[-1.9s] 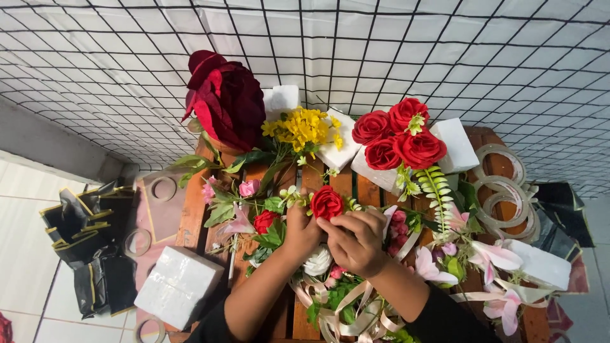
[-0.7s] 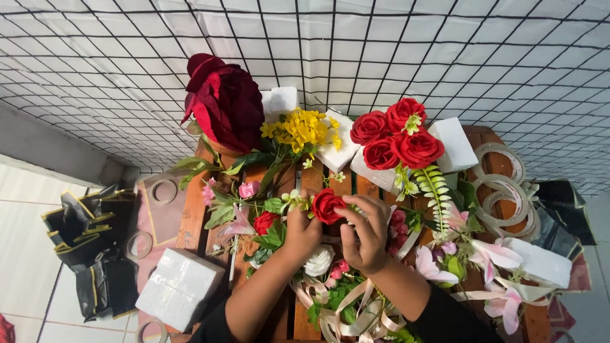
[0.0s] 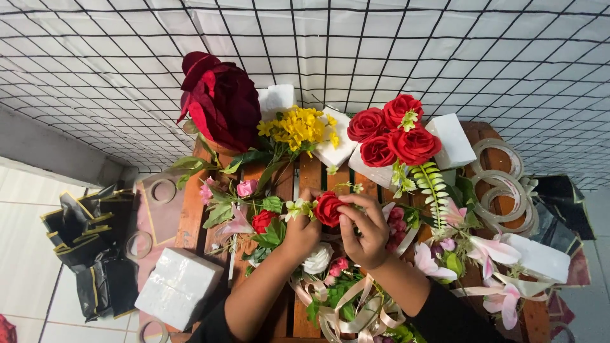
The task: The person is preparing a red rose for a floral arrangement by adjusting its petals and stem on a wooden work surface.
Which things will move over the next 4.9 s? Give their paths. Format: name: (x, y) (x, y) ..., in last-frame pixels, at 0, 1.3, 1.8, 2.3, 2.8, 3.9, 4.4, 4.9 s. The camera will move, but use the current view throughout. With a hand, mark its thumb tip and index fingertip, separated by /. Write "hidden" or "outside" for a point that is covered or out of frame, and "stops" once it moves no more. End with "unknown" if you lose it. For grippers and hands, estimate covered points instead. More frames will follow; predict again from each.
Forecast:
red rose stem with small green sprigs: (328, 209) (323, 205) (328, 212) (334, 218) (330, 221) (326, 211) (324, 211) (321, 204)
left hand: (324, 205)/(327, 201) (332, 213)/(335, 193) (323, 210)/(336, 188) (322, 207)/(345, 190) (338, 218)/(341, 213) (323, 200)/(325, 223) (323, 195)/(330, 217) (313, 190)/(319, 211)
right hand: (345, 213)/(335, 209) (333, 227)/(327, 198) (341, 204)/(339, 197) (333, 210)/(338, 203) (337, 199)/(341, 221) (333, 211)/(326, 197) (333, 209)/(324, 194) (339, 207)/(331, 199)

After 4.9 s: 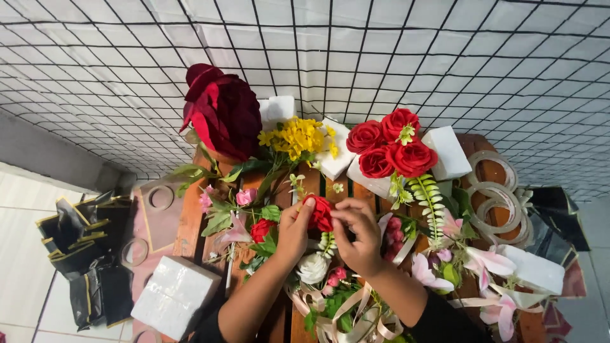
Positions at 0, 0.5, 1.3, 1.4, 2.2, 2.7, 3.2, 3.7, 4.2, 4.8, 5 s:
left hand: (311, 200)/(318, 220) (317, 209)/(331, 214) (321, 210)/(325, 204) (323, 210)/(327, 205) (322, 210)/(326, 208) (322, 210)/(324, 210) (328, 213)/(325, 221) (329, 211)/(327, 220) (320, 212)/(322, 206) stops
right hand: (338, 216)/(330, 209) (349, 213)/(335, 213) (329, 230)/(333, 211) (326, 228)/(329, 214) (330, 222)/(327, 219) (329, 223)/(327, 220) (328, 223)/(318, 221) (327, 228)/(313, 231) (326, 229)/(323, 224) (324, 230)/(325, 219) (326, 227)/(325, 218)

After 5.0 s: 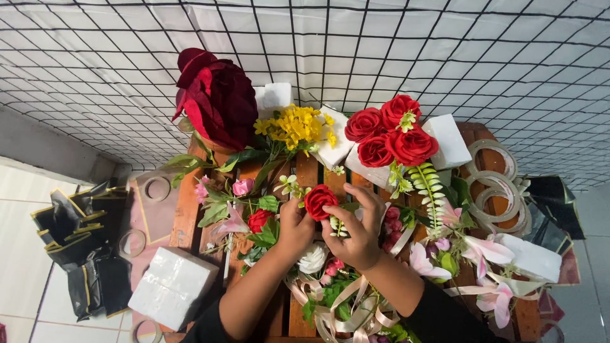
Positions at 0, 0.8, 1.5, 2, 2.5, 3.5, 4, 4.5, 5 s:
left hand: (319, 203)/(322, 200) (333, 210)/(336, 202) (321, 213)/(334, 196) (318, 221)/(329, 198) (312, 210)/(324, 194) (323, 218)/(331, 208) (326, 213)/(334, 206) (319, 201)/(329, 202) (317, 199)/(327, 195)
right hand: (325, 217)/(323, 208) (336, 207)/(332, 198) (333, 207)/(328, 199) (344, 203)/(340, 213) (329, 211)/(331, 207) (332, 205)/(346, 215) (333, 205)/(344, 215) (337, 204)/(340, 204) (330, 220)/(324, 214)

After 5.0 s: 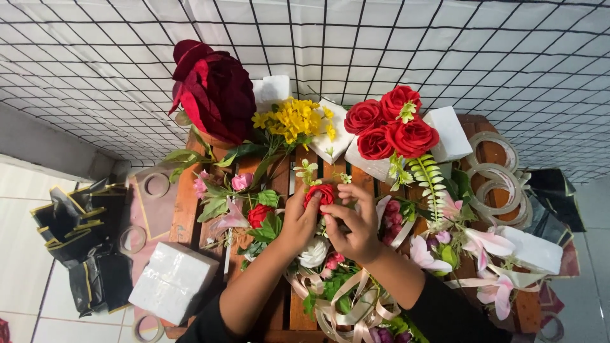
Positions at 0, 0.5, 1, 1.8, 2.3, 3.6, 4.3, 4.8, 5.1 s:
left hand: (317, 193)/(327, 189) (317, 186)/(327, 184) (319, 194)/(322, 187) (315, 186)/(317, 185) (322, 191)/(329, 192) (332, 188)/(332, 188) (336, 210)/(318, 180) (327, 208)/(319, 175) (319, 206)/(317, 174)
right hand: (329, 214)/(323, 208) (327, 215)/(322, 205) (328, 209)/(322, 207) (341, 198)/(326, 203) (324, 200)/(345, 205) (333, 199)/(336, 194) (340, 193)/(332, 182) stops

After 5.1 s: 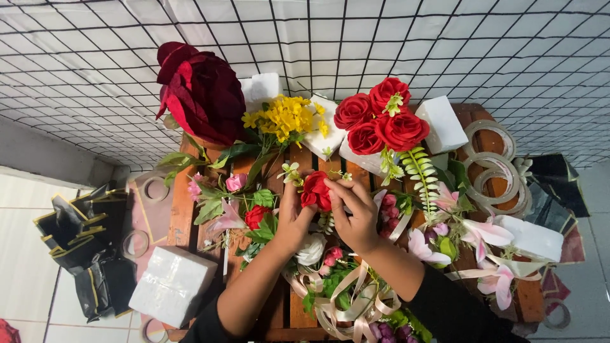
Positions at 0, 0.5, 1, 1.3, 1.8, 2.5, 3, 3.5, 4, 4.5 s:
left hand: (314, 204)/(311, 172) (312, 187)/(306, 187) (306, 183)/(308, 191) (305, 182)/(308, 190) (304, 190)/(314, 194) (320, 198)/(317, 186) (324, 202)/(323, 191) (324, 202)/(324, 191) (315, 197)/(315, 188) (322, 197)/(313, 187)
right hand: (334, 189)/(324, 177) (334, 189)/(324, 176) (324, 191)/(322, 181) (335, 192)/(323, 195) (338, 191)/(317, 187) (325, 199)/(319, 179) (338, 195)/(326, 183) (337, 199)/(328, 184) (330, 194)/(324, 179) (335, 192)/(326, 173)

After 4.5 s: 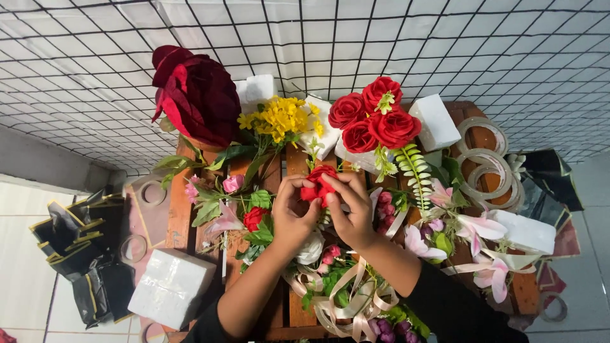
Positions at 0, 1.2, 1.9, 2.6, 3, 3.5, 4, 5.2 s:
right hand: (331, 190)/(321, 172) (322, 198)/(326, 169) (326, 196)/(325, 171) (326, 200)/(321, 174) (328, 199)/(321, 174) (327, 194)/(319, 174) (329, 189)/(326, 185) (323, 195)/(317, 186)

